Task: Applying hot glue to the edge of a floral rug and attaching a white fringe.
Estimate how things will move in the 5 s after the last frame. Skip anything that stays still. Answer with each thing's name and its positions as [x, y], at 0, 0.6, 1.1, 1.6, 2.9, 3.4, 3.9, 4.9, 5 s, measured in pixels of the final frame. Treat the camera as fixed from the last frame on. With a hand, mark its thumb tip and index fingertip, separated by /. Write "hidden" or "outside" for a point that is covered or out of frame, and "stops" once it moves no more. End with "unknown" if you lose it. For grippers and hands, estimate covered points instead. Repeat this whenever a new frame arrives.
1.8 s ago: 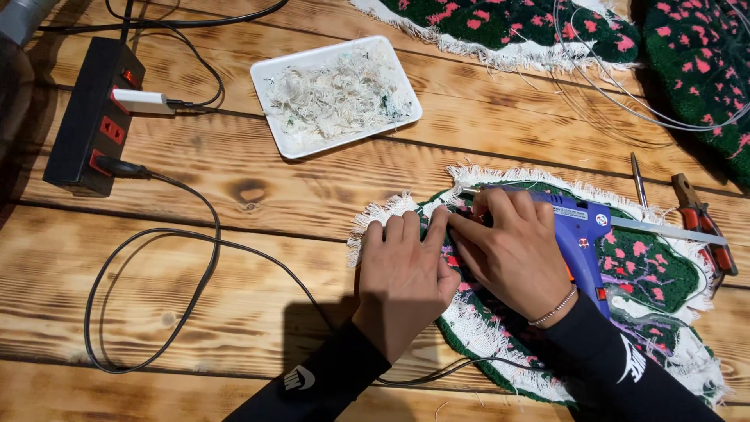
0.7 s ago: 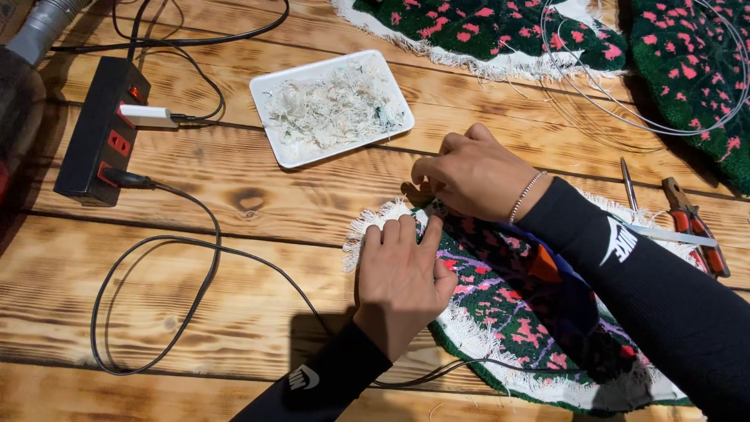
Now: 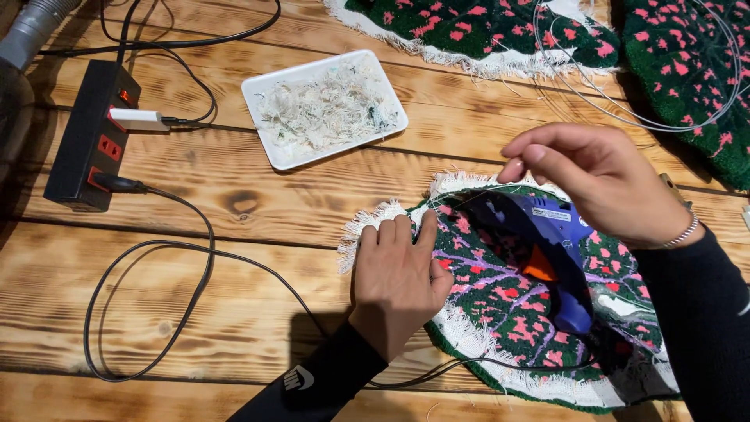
blue hot glue gun: [546, 227] [546, 227] [546, 227] [546, 227] [587, 225] [561, 217] [552, 217] [557, 223] [558, 222]
right hand: [536, 152]/[510, 154] [701, 189]/[660, 188] unknown

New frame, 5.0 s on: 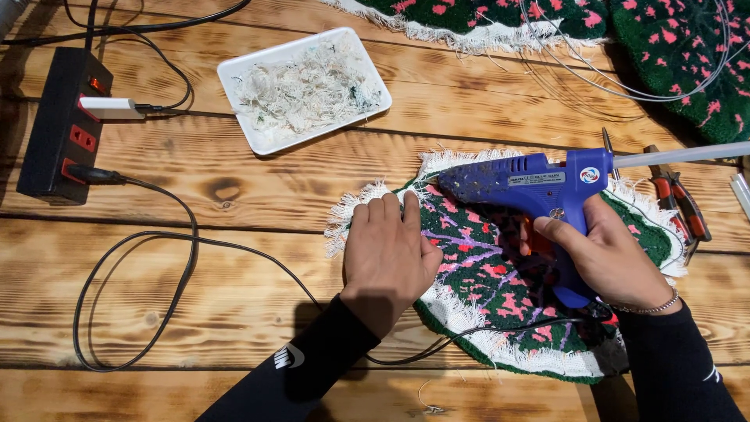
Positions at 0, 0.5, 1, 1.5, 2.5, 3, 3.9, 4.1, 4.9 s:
blue hot glue gun: [540, 191] [542, 193] [548, 195] [550, 194] stops
right hand: [545, 222]/[538, 197] [544, 224]/[537, 207] [550, 226]/[544, 203] [550, 225]/[543, 206] [565, 231]/[592, 243] [442, 177]/[430, 153] [441, 214]/[427, 190] [439, 230]/[430, 189] [429, 224]/[425, 185]

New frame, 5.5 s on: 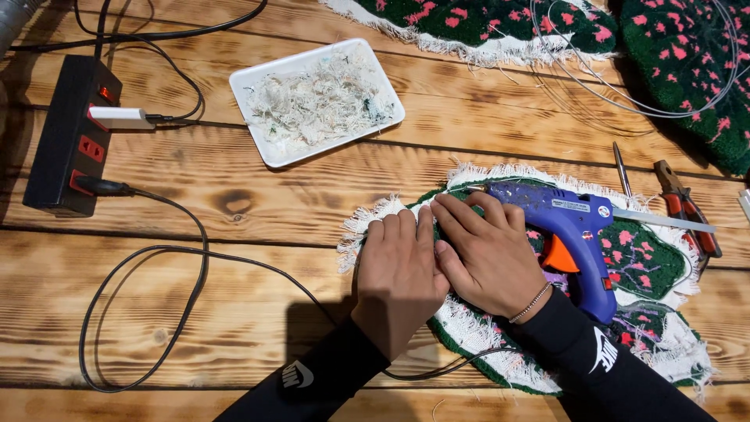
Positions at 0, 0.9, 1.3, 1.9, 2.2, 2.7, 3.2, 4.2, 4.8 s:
right hand: [440, 248]/[436, 204] [439, 239]/[438, 202] [444, 236]/[440, 201] [448, 233]/[448, 204] [445, 235]/[442, 202] [444, 239]/[435, 205] stops

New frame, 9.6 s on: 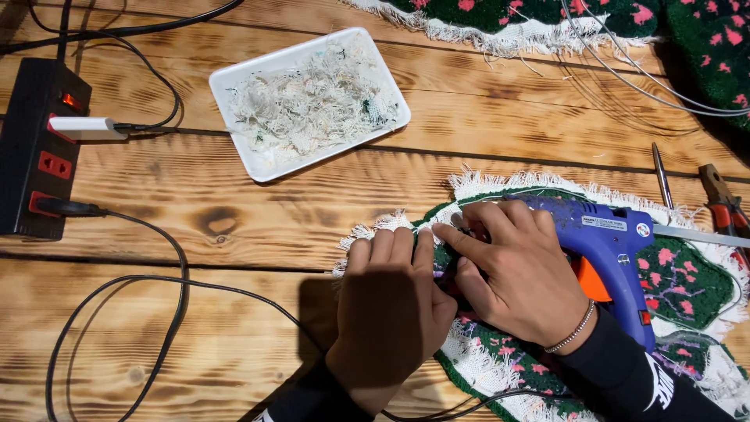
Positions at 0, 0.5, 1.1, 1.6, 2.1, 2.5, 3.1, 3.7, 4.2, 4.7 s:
green and pink leaf rug with white fringe: [551, 309] [550, 307] [551, 305] [554, 305] [553, 308] [548, 308] [540, 306] [526, 298] stops
left hand: [434, 288]/[421, 240] [438, 291]/[425, 235] [442, 288]/[436, 231] [444, 291]/[434, 231] [443, 292]/[433, 232] [442, 288]/[436, 230] [464, 271]/[456, 212] [556, 280]/[553, 266] [546, 240]/[550, 227] [507, 223]/[511, 198]
right hand: [464, 268]/[440, 227] [474, 259]/[450, 218] [469, 258]/[451, 213] [475, 263]/[462, 212] [480, 261]/[467, 214] [537, 273]/[550, 253] [645, 272]/[644, 263] [600, 248]/[573, 238] [555, 231]/[531, 221] [572, 204]/[558, 228]

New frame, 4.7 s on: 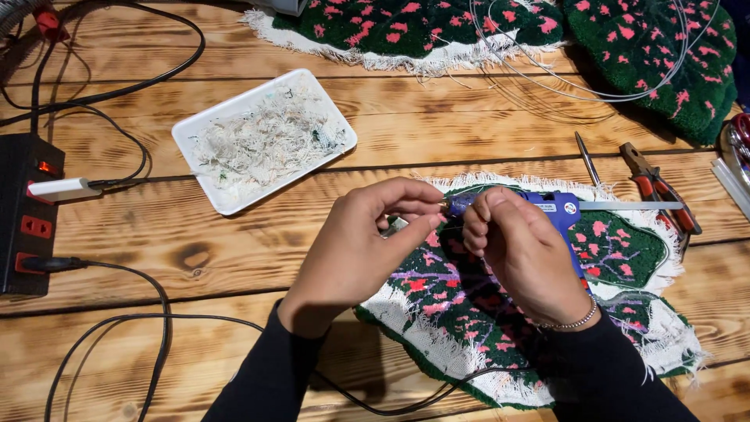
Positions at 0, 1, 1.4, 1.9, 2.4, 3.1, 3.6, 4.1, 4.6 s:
left hand: [434, 224]/[437, 201] [372, 192]/[379, 178] [273, 149]/[260, 135] [261, 132]/[253, 117] [270, 122]/[272, 108] [255, 122]/[262, 129] [251, 114]/[265, 117] [227, 109]/[248, 113] [180, 99]/[202, 100]
right hand: [493, 198]/[485, 221] [450, 162]/[451, 163] [341, 99]/[351, 123] [299, 88]/[315, 119] [292, 91]/[287, 121] [294, 100]/[282, 115] [258, 128]/[252, 112] [270, 79]/[275, 94] [255, 88]/[278, 121]

